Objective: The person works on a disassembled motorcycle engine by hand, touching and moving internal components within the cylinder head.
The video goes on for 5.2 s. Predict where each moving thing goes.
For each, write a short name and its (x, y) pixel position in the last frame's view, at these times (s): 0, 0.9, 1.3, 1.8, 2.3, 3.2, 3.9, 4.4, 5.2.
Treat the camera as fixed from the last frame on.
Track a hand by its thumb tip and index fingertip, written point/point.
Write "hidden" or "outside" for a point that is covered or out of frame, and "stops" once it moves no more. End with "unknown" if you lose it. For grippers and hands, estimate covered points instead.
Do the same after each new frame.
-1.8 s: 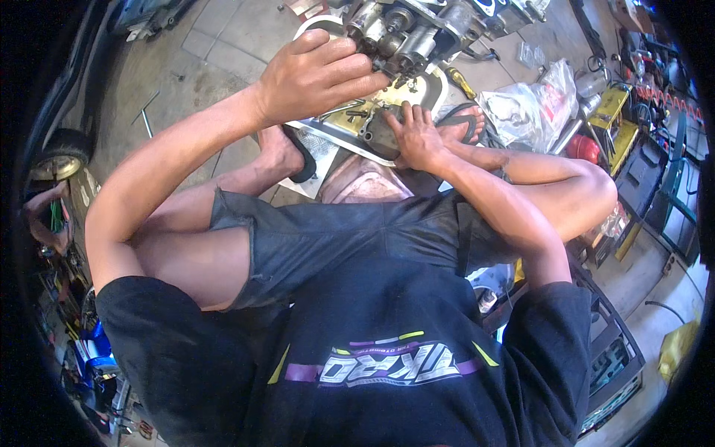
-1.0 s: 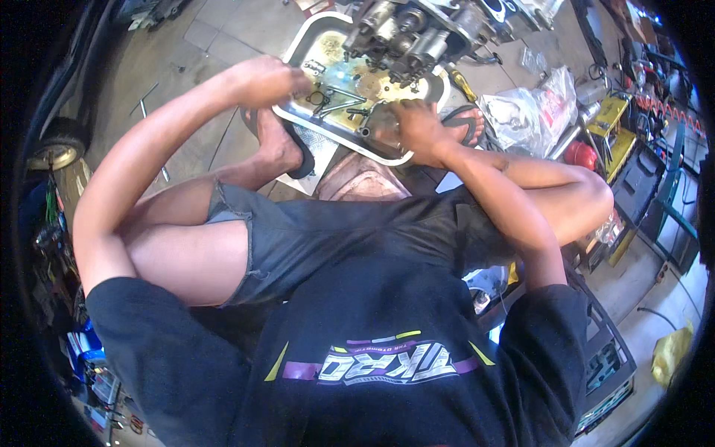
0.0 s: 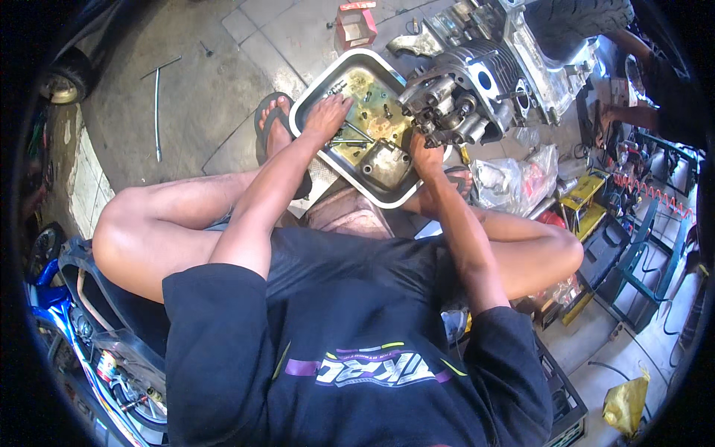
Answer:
small silver nut: hidden (405, 175) (459, 151) (454, 137) hidden hidden hidden hidden hidden
left hand: (343, 108)/(344, 105) (344, 95)/(344, 93) (343, 91)/(341, 92) (335, 95)/(332, 95) (334, 95)/(332, 94) (330, 96)/(330, 94) (333, 98)/(332, 97) (332, 97)/(333, 92) (339, 88)/(339, 83)
right hand: (414, 147)/(418, 144) (407, 184)/(406, 171) (466, 188)/(469, 158) (468, 180)/(463, 161) (465, 179)/(461, 160) (460, 171)/(453, 151) (469, 168)/(471, 160) (459, 171)/(456, 154) (460, 175)/(458, 162)

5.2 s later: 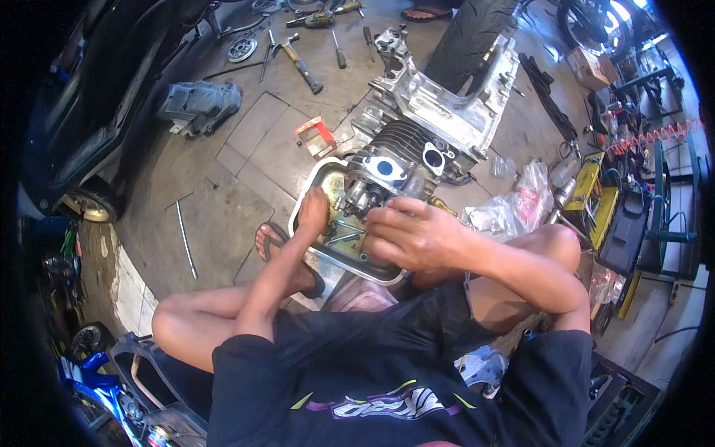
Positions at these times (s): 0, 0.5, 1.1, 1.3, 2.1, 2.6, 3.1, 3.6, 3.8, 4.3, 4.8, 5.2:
left hand: (321, 199)/(320, 195) (343, 207)/(339, 195) (341, 212)/(336, 201) (346, 214)/(343, 202) (326, 210)/(323, 199) (336, 213)/(332, 185) (347, 207)/(339, 180) (350, 205)/(338, 178) (350, 205)/(335, 178) (350, 204)/(338, 184) stops
right hand: (388, 247)/(380, 239) (411, 177)/(406, 149) (412, 186)/(404, 170) (402, 192)/(392, 177) (347, 221)/(333, 199) (347, 223)/(334, 209) (356, 212)/(328, 201) (354, 211)/(330, 194) (357, 212)/(329, 195) (358, 209)/(327, 190) stops

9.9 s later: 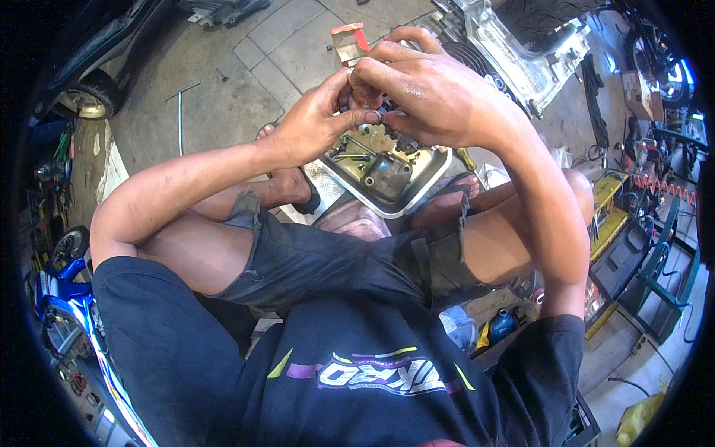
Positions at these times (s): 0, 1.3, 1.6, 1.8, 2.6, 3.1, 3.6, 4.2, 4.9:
small silver nut: hidden hidden hidden hidden hidden (392, 152) (396, 148) (398, 150) (406, 150)
left hand: (377, 113)/(374, 89) (372, 113)/(362, 76) (372, 111)/(368, 90) (356, 116)/(355, 108) (392, 155)/(387, 147) (393, 162)/(384, 145) (399, 157)/(388, 144) (400, 157)/(391, 148) (398, 156)/(396, 152)

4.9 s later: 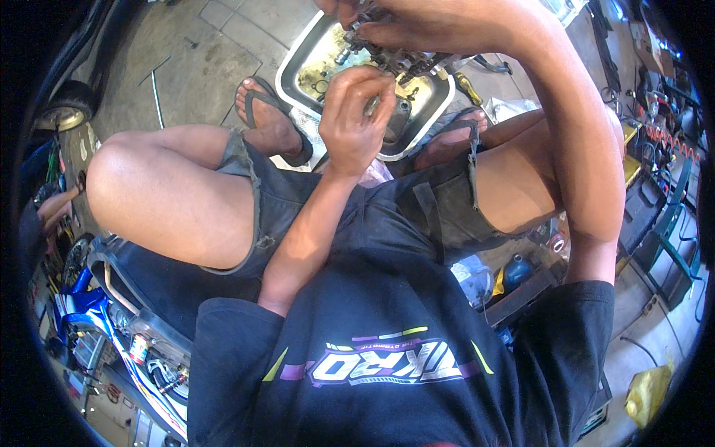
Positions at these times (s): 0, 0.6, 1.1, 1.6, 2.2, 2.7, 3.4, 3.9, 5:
left hand: (388, 87)/(383, 81) (386, 86)/(379, 78) (388, 87)/(375, 80) (391, 86)/(377, 76) (389, 88)/(386, 79) (392, 87)/(376, 80) (389, 85)/(377, 82) (380, 83)/(375, 80) (332, 49)/(321, 38)
right hand: (365, 15)/(348, 8) (369, 13)/(346, 9) (362, 13)/(348, 9) (360, 20)/(348, 11) (354, 23)/(336, 5) (355, 36)/(324, 10) (377, 1)/outside outside outside

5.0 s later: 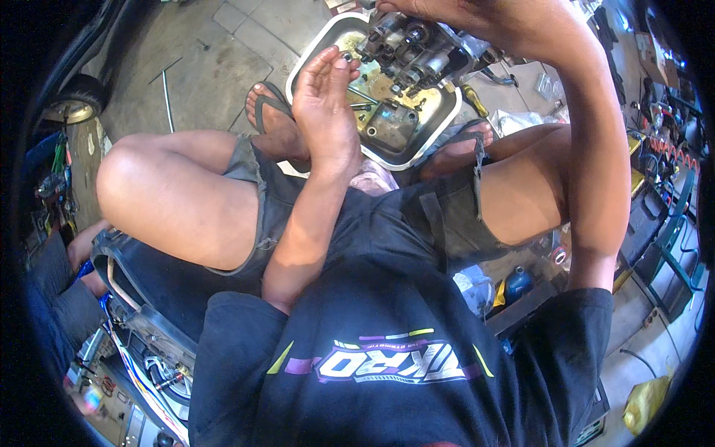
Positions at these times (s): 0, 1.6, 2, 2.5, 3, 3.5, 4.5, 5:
left hand: (344, 60)/(333, 49) (363, 66)/(347, 57) (360, 65)/(348, 60) (361, 65)/(353, 64) (361, 66)/(347, 64) (360, 62)/(350, 69) (353, 53)/(356, 71) (359, 59)/(351, 61)

